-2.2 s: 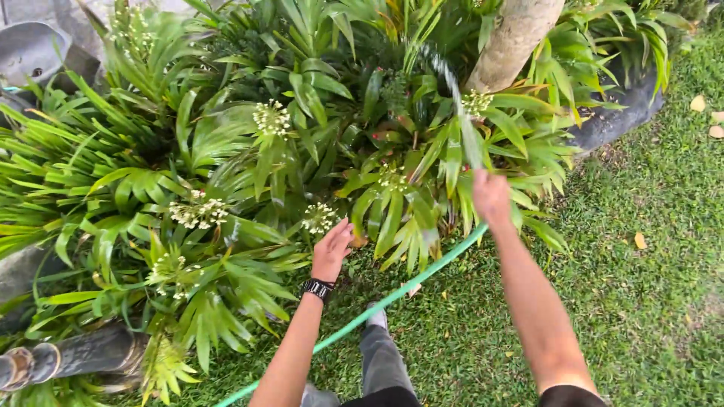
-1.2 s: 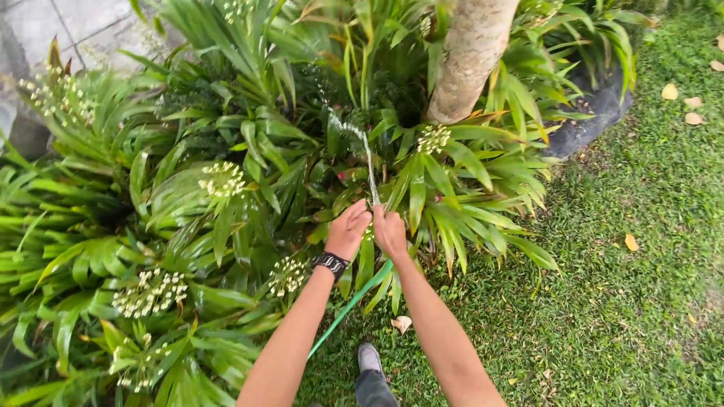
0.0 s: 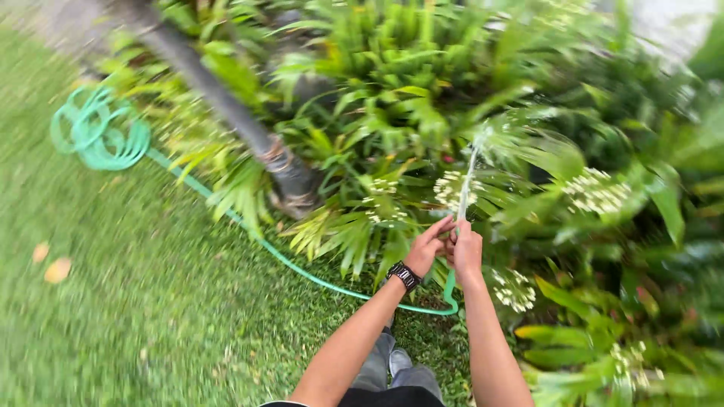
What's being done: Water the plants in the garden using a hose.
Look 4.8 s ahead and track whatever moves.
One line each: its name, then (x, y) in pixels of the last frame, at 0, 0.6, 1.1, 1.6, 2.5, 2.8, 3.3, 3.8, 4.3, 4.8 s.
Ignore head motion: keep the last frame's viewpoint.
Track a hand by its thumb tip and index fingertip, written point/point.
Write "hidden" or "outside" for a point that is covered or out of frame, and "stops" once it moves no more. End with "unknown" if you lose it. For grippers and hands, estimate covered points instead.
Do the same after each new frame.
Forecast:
green garden hose: (450, 296) (293, 326) (52, 401) outside (87, 199) (134, 205) (123, 195) (81, 213) (42, 276) (45, 321)
left hand: (442, 237)/(449, 215) (253, 286)/(249, 284) outside outside (77, 183)/(83, 190) (102, 179)/(107, 185) (102, 181)/(111, 182) (78, 196)/(85, 202) (16, 277)/(33, 273) (31, 298)/(59, 307)
right hand: (464, 219)/(458, 243) (242, 273)/(240, 265) (71, 298)/(87, 287) outside/(10, 244) (158, 168)/(161, 171) (179, 176)/(186, 166) (130, 179)/(132, 182) (77, 206)/(80, 215) (46, 240)/(48, 246) (24, 343)/(31, 343)

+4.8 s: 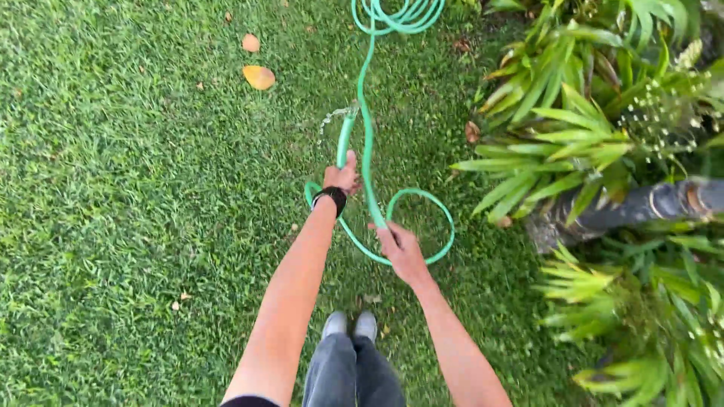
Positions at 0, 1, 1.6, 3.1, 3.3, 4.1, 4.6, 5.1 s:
green garden hose: (371, 198) outside outside outside outside outside outside outside
left hand: (353, 150)/(355, 174) outside outside outside outside outside outside outside
right hand: (382, 228)/(373, 225) (361, 394)/(359, 392) outside outside outside outside outside outside

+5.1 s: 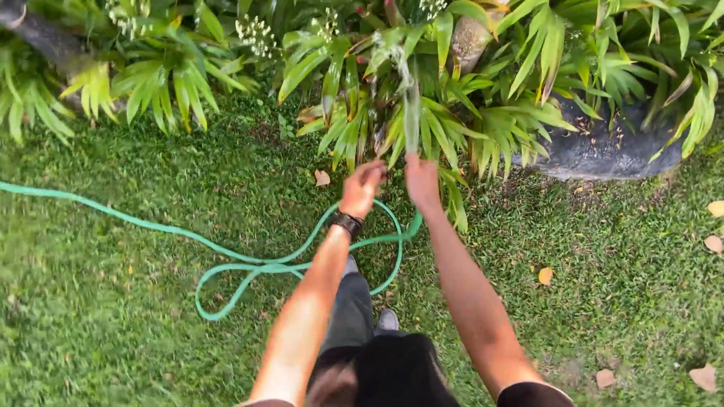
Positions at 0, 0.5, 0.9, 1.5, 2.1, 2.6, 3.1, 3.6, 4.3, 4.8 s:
green garden hose: (407, 235) (382, 209) (405, 209) (461, 170) (438, 159) (425, 158) (431, 158) (402, 162) (395, 172) (382, 169)
left hand: (378, 171)/(382, 163) (380, 137)/(391, 136) (411, 141)/(419, 139) (462, 116)/(461, 108) (440, 98)/(440, 90) (429, 93)/(432, 83) (430, 95)/(431, 88) (386, 114)/(385, 105) (390, 123)/(392, 113) (376, 122)/(381, 113)
right hand: (413, 152)/(408, 176) (389, 139)/(380, 160) (417, 142)/(409, 163) (466, 109)/(454, 132) (444, 92)/(433, 117) (434, 88)/(425, 115) (434, 90)/(427, 112) (389, 108)/(387, 126) (398, 113)/(394, 136) (390, 109)/(385, 128)

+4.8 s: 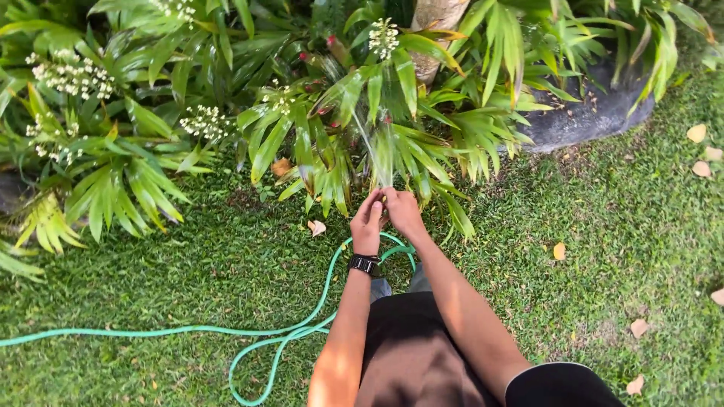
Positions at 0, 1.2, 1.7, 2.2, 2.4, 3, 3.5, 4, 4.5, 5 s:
green garden hose: (398, 250) (478, 249) (361, 266) (226, 296) (166, 289) (96, 199) (61, 203) outside (46, 224) (112, 190)
left hand: (377, 204)/(377, 190) (436, 200)/(428, 188) (301, 227)/(308, 219) (186, 274)/(187, 262) (136, 254)/(147, 247) (13, 207)/(18, 200) outside outside outside (5, 158)/(17, 151)
right hand: (388, 187)/(385, 201) (459, 184)/(462, 207) (302, 216)/(316, 238) (129, 238)/(154, 254) (71, 215)/(95, 237) (48, 144)/(60, 162) (22, 153)/(32, 169) outside (7, 160)/(20, 184) (110, 119)/(104, 137)

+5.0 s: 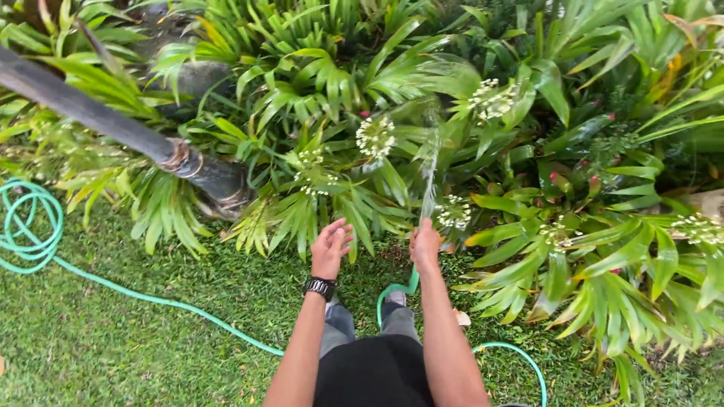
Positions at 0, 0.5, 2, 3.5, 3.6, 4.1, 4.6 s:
green garden hose: (405, 288) (427, 284) (380, 291) (364, 286) (361, 281) (359, 237) (339, 267)
left hand: (340, 231)/(343, 221) (370, 223)/(372, 214) (328, 242)/(331, 232) (315, 236)/(318, 225) (313, 235)/(316, 224) (304, 227)/(306, 216) (297, 214)/(301, 202)
right hand: (426, 219)/(416, 235) (448, 218)/(439, 234) (363, 222)/(366, 244) (345, 210)/(347, 232) (340, 200)/(342, 224) (328, 105)/(331, 133) (309, 169)/(313, 193)

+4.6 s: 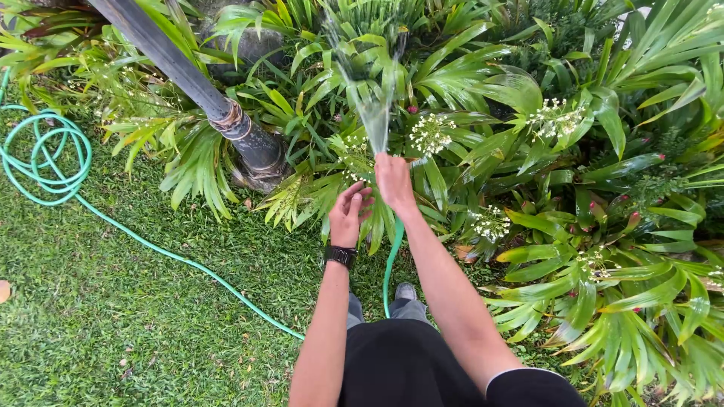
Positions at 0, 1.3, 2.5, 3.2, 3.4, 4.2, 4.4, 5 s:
green garden hose: (393, 254) (431, 279) (544, 241) (540, 257) (534, 260) (380, 311) (245, 357) (317, 352)
left hand: (357, 195)/(360, 184) (392, 195)/(397, 197) (528, 177)/(529, 176) (509, 188)/(509, 187) (505, 189)/(506, 187) (329, 247)/(334, 240) (298, 276)/(302, 267) (272, 302)/(274, 290)
right hand: (381, 152)/(379, 177) (458, 186)/(443, 207) (584, 174)/(565, 191) (589, 204)/(572, 215) (578, 208)/(562, 219) (358, 244)/(361, 260) (309, 273)/(312, 283) (284, 290)/(287, 299)

